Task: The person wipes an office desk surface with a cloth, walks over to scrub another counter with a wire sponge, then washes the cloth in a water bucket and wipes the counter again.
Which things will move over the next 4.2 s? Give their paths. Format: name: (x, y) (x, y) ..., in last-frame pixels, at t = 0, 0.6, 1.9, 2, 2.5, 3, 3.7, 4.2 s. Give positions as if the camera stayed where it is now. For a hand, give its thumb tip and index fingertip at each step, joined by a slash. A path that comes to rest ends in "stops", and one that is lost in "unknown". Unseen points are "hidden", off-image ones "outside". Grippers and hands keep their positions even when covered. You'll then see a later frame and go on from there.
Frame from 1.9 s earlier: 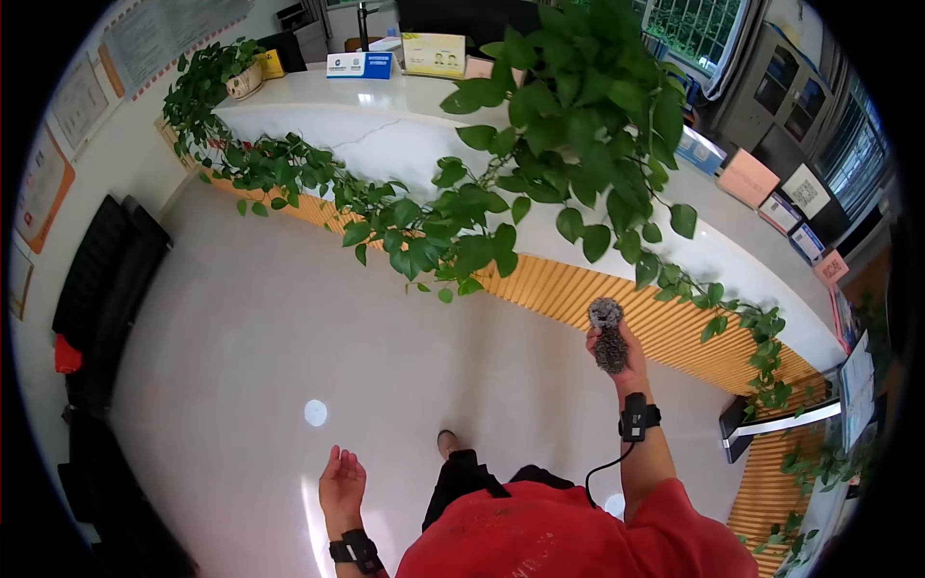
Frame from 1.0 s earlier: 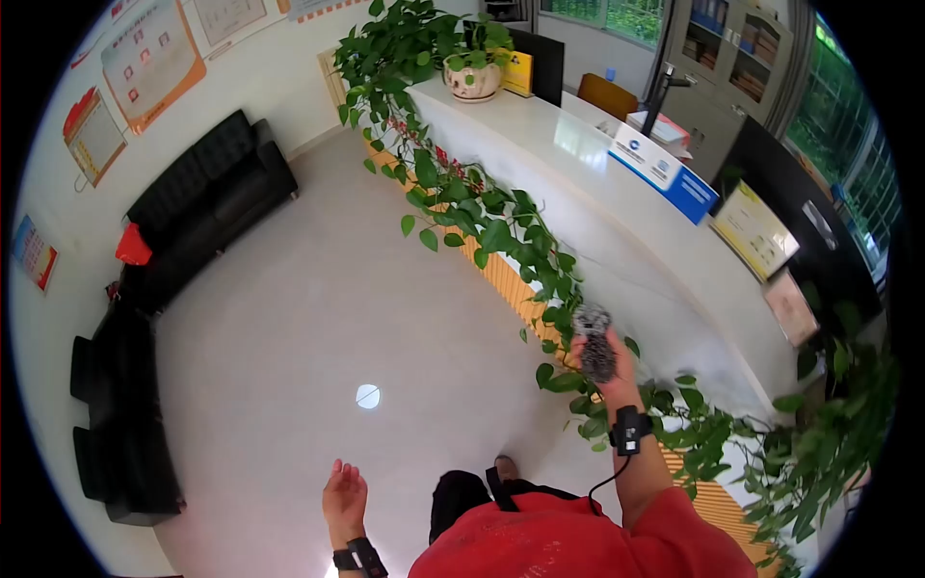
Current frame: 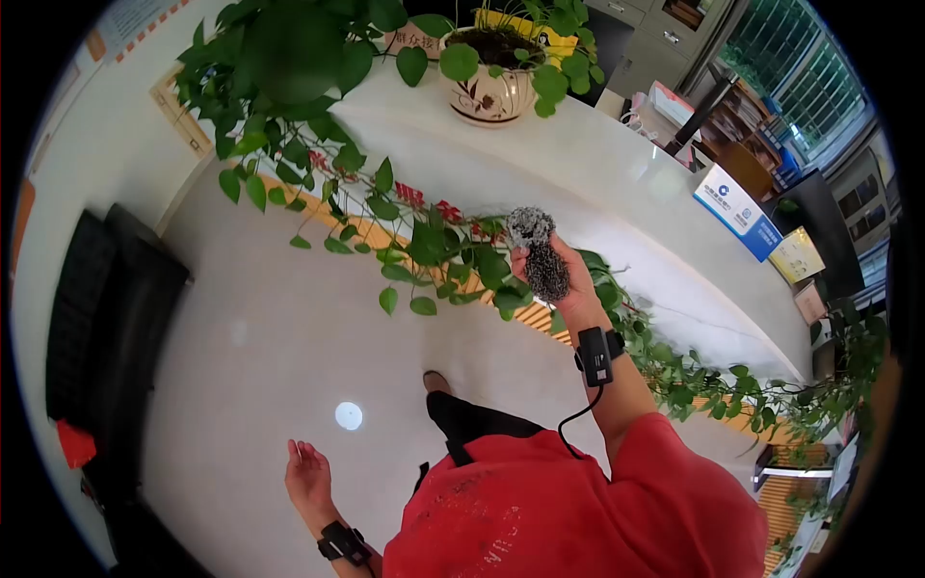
steel wool scrubber: (539, 256) (514, 217) (181, 186) (171, 187) (152, 158) (152, 137) (153, 105) (154, 95)
left hand: (294, 452)/(292, 440) (238, 293)/(243, 289) (152, 339)/(155, 334) (133, 324)/(135, 318) (126, 261)/(129, 257) (116, 227)/(120, 224) (134, 147)/(139, 147) (127, 148)/(131, 147)
right hand: (555, 231)/(529, 226) (531, 198)/(517, 188) (185, 170)/(179, 179) (174, 173)/(167, 181) (156, 144)/(153, 151) (155, 126)/(153, 132) (157, 96)/(156, 100) (157, 88)/(154, 93)

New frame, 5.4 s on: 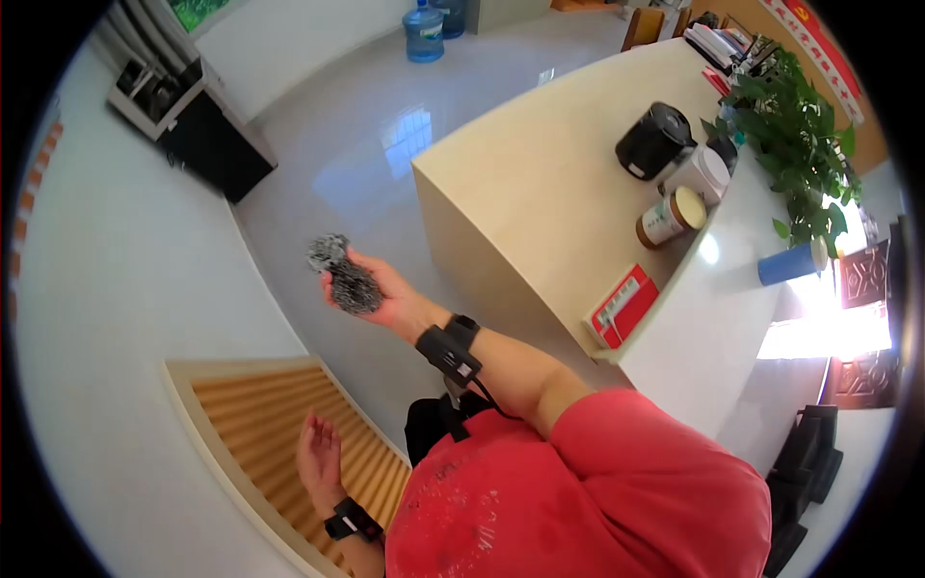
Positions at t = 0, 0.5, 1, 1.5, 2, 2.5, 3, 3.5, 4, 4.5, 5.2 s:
steel wool scrubber: (345, 275) (376, 106) (458, 30) outside outside outside outside outside outside outside (641, 6)
left hand: (309, 429)/(310, 415) (216, 270)/(220, 265) (267, 89)/(272, 91) (332, 63)/(332, 64) (441, 7)/(438, 9) outside outside outside outside outside (631, 3)/(630, 5)
right hand: (353, 249)/(336, 255) (390, 92)/(377, 96) (472, 28)/(465, 28) outside outside outside outside outside outside outside (641, 4)/(640, 7)

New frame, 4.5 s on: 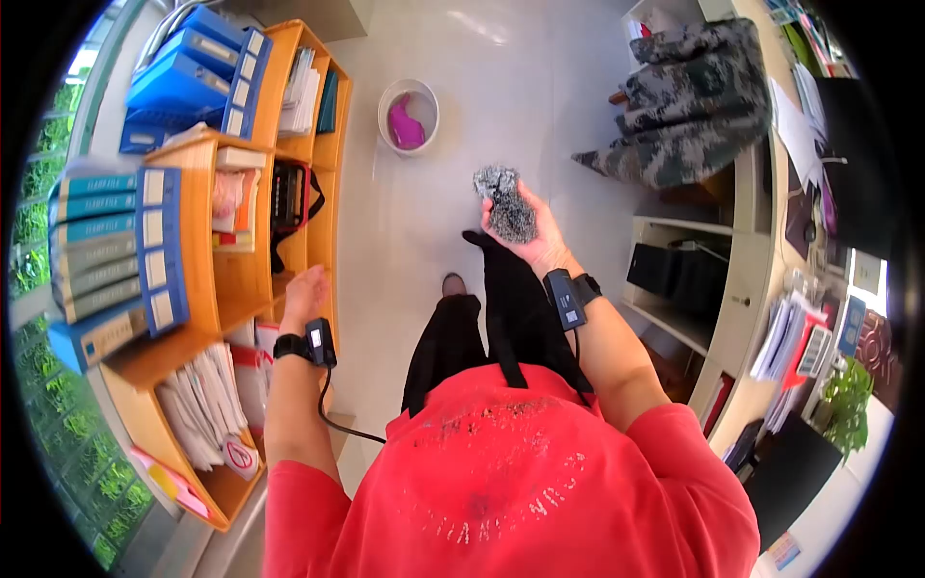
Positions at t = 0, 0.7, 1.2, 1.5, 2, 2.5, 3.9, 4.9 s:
steel wool scrubber: (506, 205) (437, 97) (421, 101) (413, 102) (413, 102) hidden hidden hidden
purple cloth: (406, 126) (406, 126) (402, 124) (398, 106) (401, 130) (396, 108) (397, 100) (386, 105)
left hand: (316, 272)/(322, 272) (404, 131)/(405, 133) (419, 143)/(417, 144) (401, 106)/(405, 108) (401, 127)/(403, 129) (396, 110)/(404, 116) (403, 102)/(409, 105) (398, 115)/(397, 118)
right hand: (521, 182)/(497, 184) (431, 89)/(432, 92) (415, 117)/(415, 111) (402, 100)/(407, 111) (406, 138)/(407, 131) (401, 110)/(392, 109) (402, 97)/(393, 105) (380, 84)/(394, 87)

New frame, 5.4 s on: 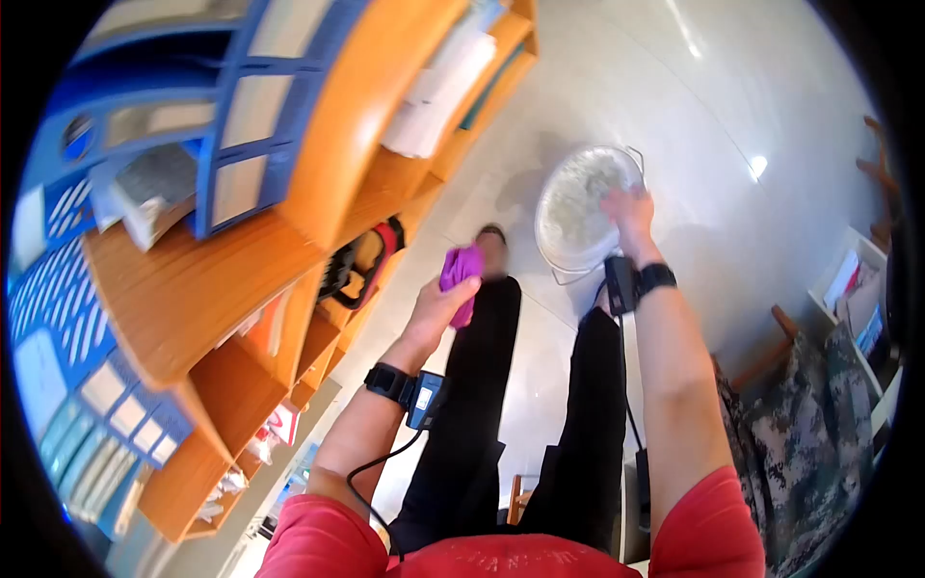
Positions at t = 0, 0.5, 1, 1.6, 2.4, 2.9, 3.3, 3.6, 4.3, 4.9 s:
purple cloth: (461, 280) (396, 542) (416, 560) (432, 573) (450, 572) (392, 567) (387, 559) (384, 555) (362, 564) (365, 569)
white bucket with wire handle: (588, 211) (609, 255) (650, 414) (404, 487) (322, 483) (313, 497) (312, 503) (318, 506) (317, 515) (327, 522)
left hand: (474, 283)/(471, 289) (407, 544)/(398, 544) (530, 556)/(531, 552) (426, 573)/(432, 569) (447, 572)/(450, 569) (390, 567)/(391, 565) (384, 559)/(387, 556) (383, 556)/(385, 553) (363, 567)/(362, 563) (366, 571)/(365, 568)
right hand: (619, 186)/(625, 182) (641, 232)/(654, 262) (659, 412)/(669, 445) (387, 501)/(393, 510) (307, 497)/(307, 498) (309, 509)/(308, 510) (310, 514)/(310, 515) (310, 514)/(310, 515) (313, 523)/(312, 523) (325, 530)/(323, 530)

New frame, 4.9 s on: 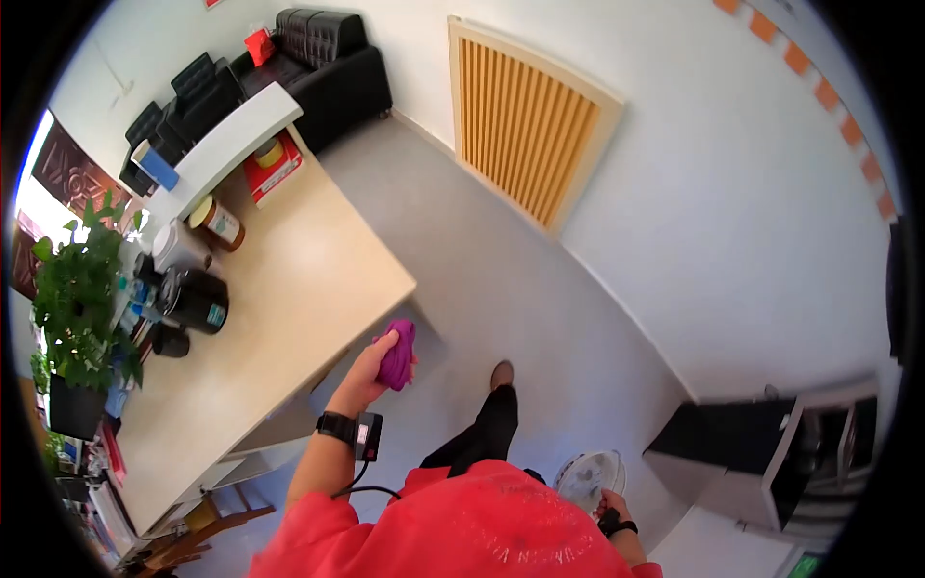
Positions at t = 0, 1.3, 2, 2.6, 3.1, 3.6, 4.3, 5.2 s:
purple cloth: (396, 354) (365, 159) (395, 152) hidden hidden hidden (122, 256) (87, 299)
white bucket with wire handle: (590, 484) (409, 114) (313, 110) (237, 152) (203, 170) (198, 165) (175, 182) (123, 235)
left hand: (392, 332)/(407, 345) (365, 148)/(370, 160) (380, 152)/(387, 162) (234, 161)/(236, 170) (207, 171)/(212, 177) (163, 215)/(169, 219) (120, 256)/(123, 258) (87, 294)/(88, 298)
right hand: (601, 490)/(602, 499) (387, 77)/(394, 75) (291, 87)/(295, 82) (213, 132)/(215, 127) (182, 155)/(183, 150) (179, 157)/(180, 152) (159, 172)/(159, 170) (110, 227)/(111, 226)

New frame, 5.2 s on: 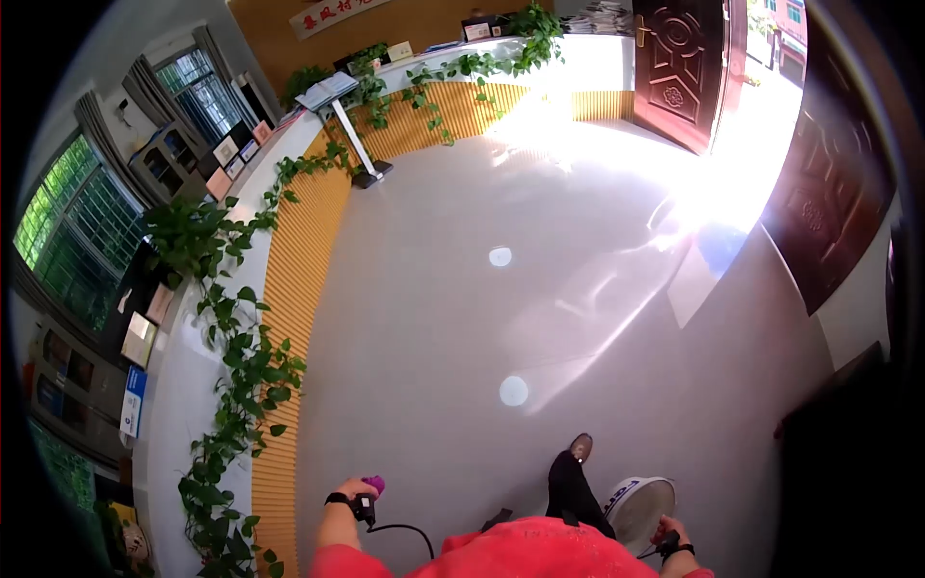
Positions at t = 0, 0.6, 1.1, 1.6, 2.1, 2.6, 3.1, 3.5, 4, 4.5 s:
purple cloth: (373, 486) (460, 393) (513, 275) (558, 254) (554, 243) (498, 188) (465, 99) (438, 69) (412, 61) (398, 48)
white bucket with wire handle: (639, 513) (683, 413) (697, 334) (682, 297) (674, 295) (674, 295) hidden hidden hidden hidden
left hand: (380, 496)/(373, 494) (467, 392)/(459, 401) (522, 274)/(512, 286) (562, 255)/(556, 264) (558, 238)/(550, 251) (501, 179)/(501, 194) (461, 97)/(464, 100) (435, 68)/(434, 70) (406, 63)/(407, 65) (389, 49)/(390, 50)
right hand: (661, 517)/(661, 524) (698, 391)/(699, 399) (706, 308)/(708, 315) (690, 275)/(691, 280) (723, 251)/(723, 255) (688, 228)/(688, 231) (593, 129)/(594, 131) (445, 62)/(440, 69) (416, 56)/(414, 58) (401, 42)/(400, 43)

